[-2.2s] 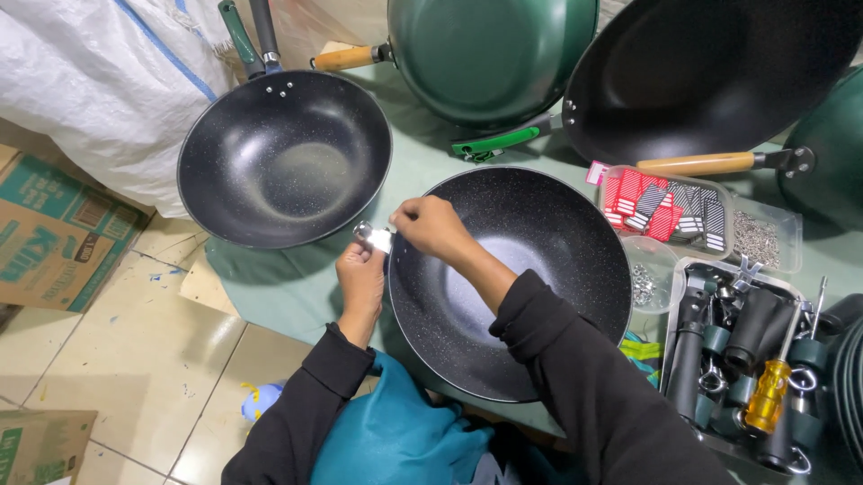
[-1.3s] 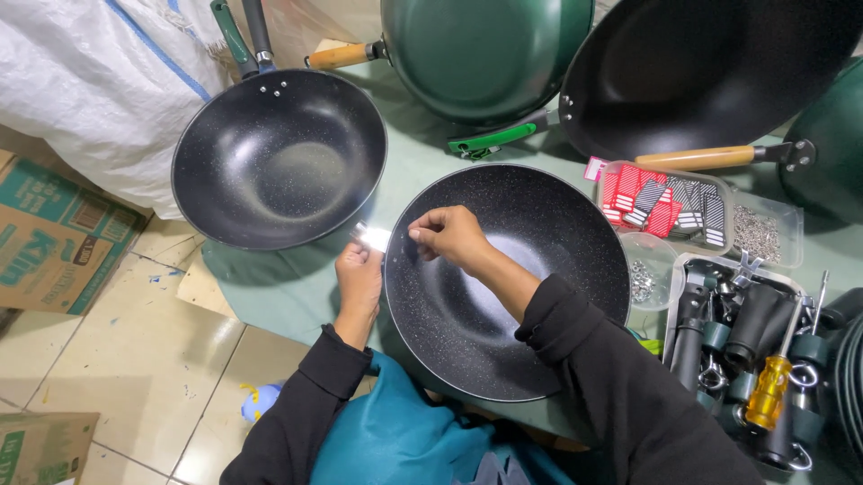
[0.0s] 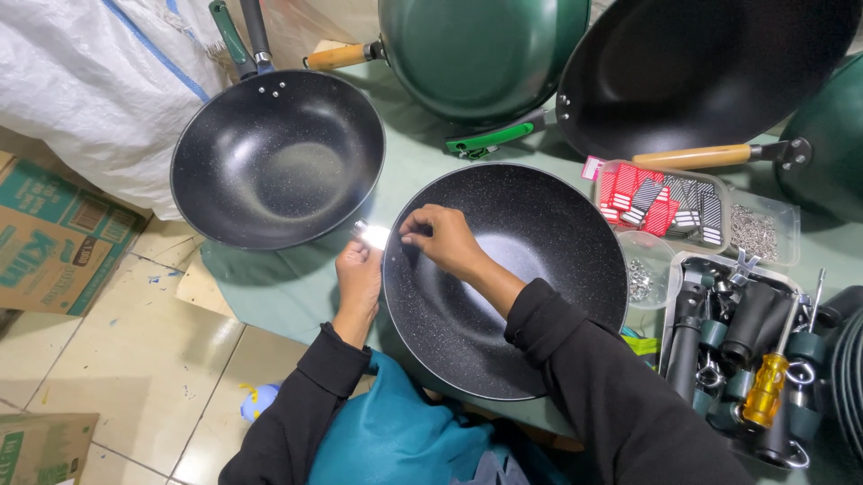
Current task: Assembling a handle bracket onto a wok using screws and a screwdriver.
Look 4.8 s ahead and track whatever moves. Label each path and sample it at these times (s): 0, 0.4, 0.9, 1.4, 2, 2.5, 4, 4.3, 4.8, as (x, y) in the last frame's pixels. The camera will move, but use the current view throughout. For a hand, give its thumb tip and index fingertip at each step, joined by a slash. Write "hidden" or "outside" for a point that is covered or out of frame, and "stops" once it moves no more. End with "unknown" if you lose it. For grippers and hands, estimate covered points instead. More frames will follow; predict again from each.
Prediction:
left hand: (379, 241)/(379, 241) (383, 247)/(383, 243) (384, 240)/(383, 239) (388, 235)/(387, 233) (388, 247)/(390, 250) (396, 237)/(391, 239) (402, 241)/(393, 224) stops
right hand: (404, 236)/(402, 232) (406, 234)/(403, 232) (410, 231)/(393, 214) (407, 231)/(396, 223) (410, 232)/(398, 226) (406, 234)/(407, 228) stops

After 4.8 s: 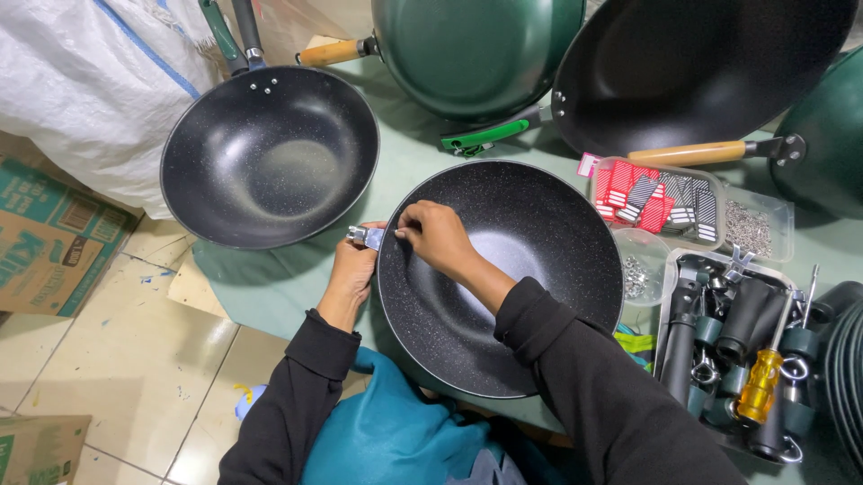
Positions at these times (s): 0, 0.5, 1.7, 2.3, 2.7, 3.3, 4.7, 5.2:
green wok with black speckled interior: (500, 278) (500, 278) (500, 278) (500, 278) (500, 278) (497, 280) (562, 221) (563, 244)
shiny metal handle bracket: (367, 236) (365, 236) (367, 234) (366, 235) (367, 237) (364, 244) (697, 188) (712, 224)
left hand: (399, 237)/(390, 224) (397, 232)/(390, 224) (398, 235)/(390, 222) (400, 236)/(391, 223) (401, 236)/(391, 227) (400, 239)/(389, 231) (678, 149)/(678, 160) (694, 197)/(694, 201)
right hand: (401, 230)/(403, 228) (401, 231)/(403, 228) (401, 229)/(403, 228) (400, 228)/(402, 226) (370, 263)/(398, 235) (377, 312)/(398, 241) (641, 270)/(652, 208) (699, 236)/(685, 226)

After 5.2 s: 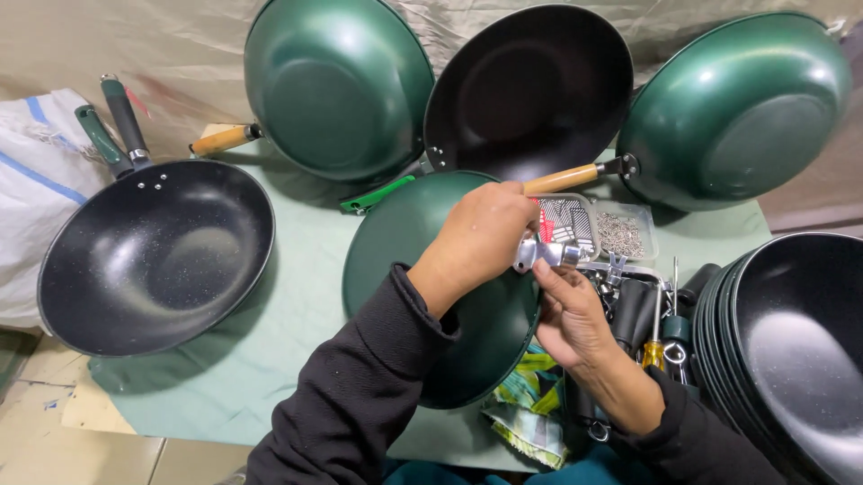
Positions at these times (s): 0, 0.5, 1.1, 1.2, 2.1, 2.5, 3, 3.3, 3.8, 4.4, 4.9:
green wok with black speckled interior: (442, 288) (427, 303) (424, 303) (424, 303) (421, 306) stops
shiny metal handle bracket: (545, 253) (538, 275) (534, 276) (534, 276) (531, 276) stops
left hand: (525, 232)/(524, 236) (515, 254)/(514, 261) (511, 254)/(513, 257) (514, 254)/(512, 255) (512, 259)/(509, 255) (510, 261)/(507, 258) (510, 259)/(506, 259) (510, 264)/(506, 259) (510, 264)/(506, 258) (510, 258)/(504, 256) (510, 256)/(505, 255)
right hand: (537, 265)/(528, 257) (523, 280)/(514, 281) (515, 284)/(512, 282) (515, 285)/(513, 282) (512, 279)/(509, 282) stops

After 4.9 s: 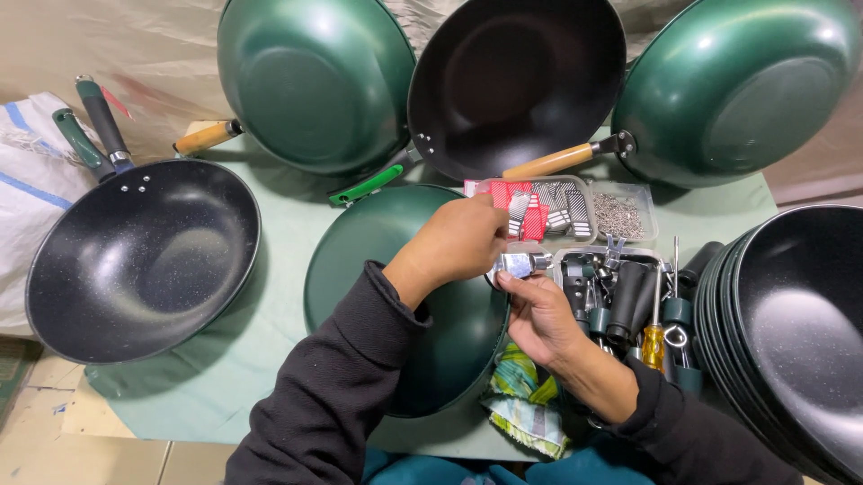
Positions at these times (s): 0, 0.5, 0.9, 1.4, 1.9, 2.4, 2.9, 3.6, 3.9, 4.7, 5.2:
left hand: (502, 243)/(496, 242) (500, 250)/(495, 246) (498, 247)/(495, 246) (498, 239)/(496, 242) (499, 246)/(495, 246) (500, 245)/(494, 244) (498, 249)/(495, 247) (500, 250)/(507, 244) (498, 248)/(510, 245) (500, 247)/(512, 234) (502, 246)/(514, 235)

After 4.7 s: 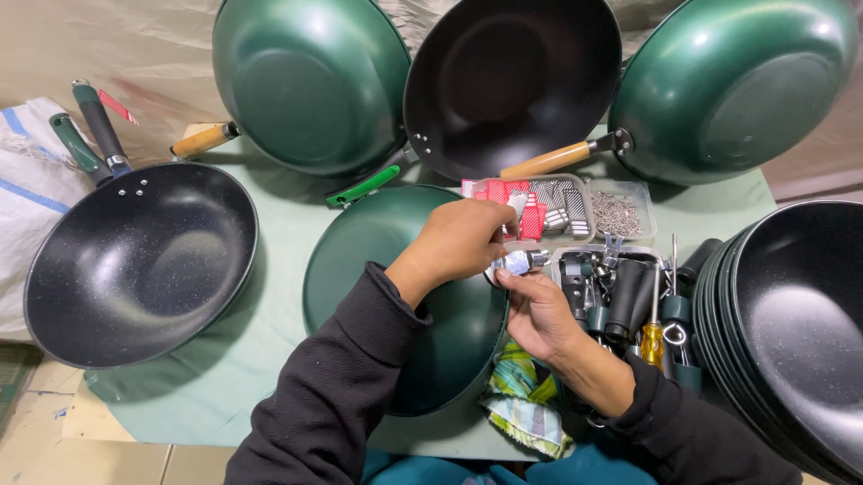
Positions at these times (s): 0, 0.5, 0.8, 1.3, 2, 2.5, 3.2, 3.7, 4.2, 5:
green wok with black speckled interior: (407, 299) (408, 298) (410, 299) (411, 295) (365, 281) (356, 293) (354, 324) (351, 320) stops
shiny metal handle bracket: (516, 261) (518, 261) (518, 260) (517, 248) (364, 214) (224, 301) (208, 364) stops
left hand: (498, 247)/(510, 233) (500, 245)/(512, 234) (492, 240)/(506, 231) (477, 270)/(480, 264) (309, 267)/(326, 237) (240, 340)/(240, 323) (228, 376)/(242, 373) (238, 375)/(245, 375) (240, 380)/(247, 370) (240, 379)/(246, 368)
right hand: (499, 271)/(493, 275) (499, 270)/(495, 276) (500, 269)/(495, 275) (502, 258)/(498, 268) (355, 296)/(354, 250) (262, 369)/(243, 296) (244, 411)/(241, 351) (283, 401)/(273, 365) (508, 269)/(502, 271) (516, 282)/(523, 277)

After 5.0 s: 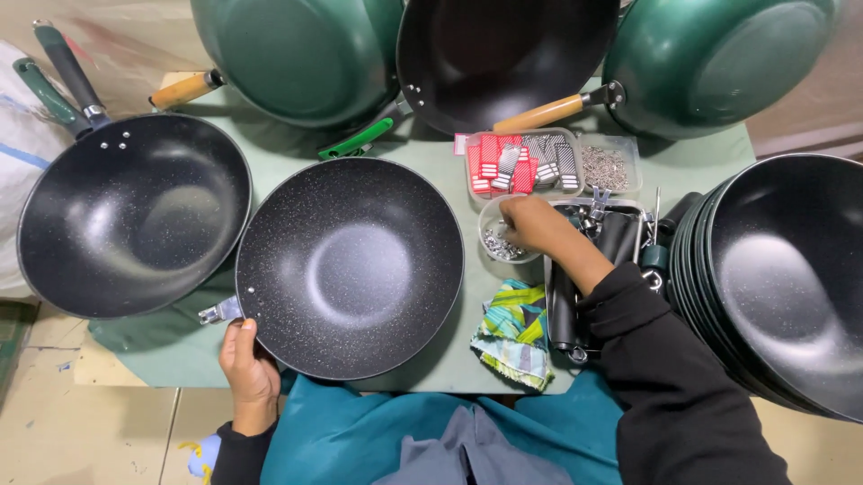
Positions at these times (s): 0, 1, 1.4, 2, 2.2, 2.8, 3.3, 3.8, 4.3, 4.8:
small silver screw: hidden hidden (331, 285) (240, 317) (237, 320) (251, 301) (263, 299) (262, 293) stops
left hand: (249, 323)/(254, 313) (248, 321)/(252, 314) (244, 322)/(246, 321) (239, 325)/(236, 317) (241, 325)/(239, 317) (236, 327)/(239, 323) (236, 327)/(237, 324) (239, 324)/(240, 322) stops
right hand: (511, 229)/(518, 224) (519, 214)/(522, 211) (316, 302)/(320, 295) (242, 321)/(247, 319) (241, 323)/(244, 320) (253, 306)/(255, 302) (268, 299)/(267, 295) (266, 296)/(265, 290) (270, 293)/(268, 286) (270, 290)/(270, 283)

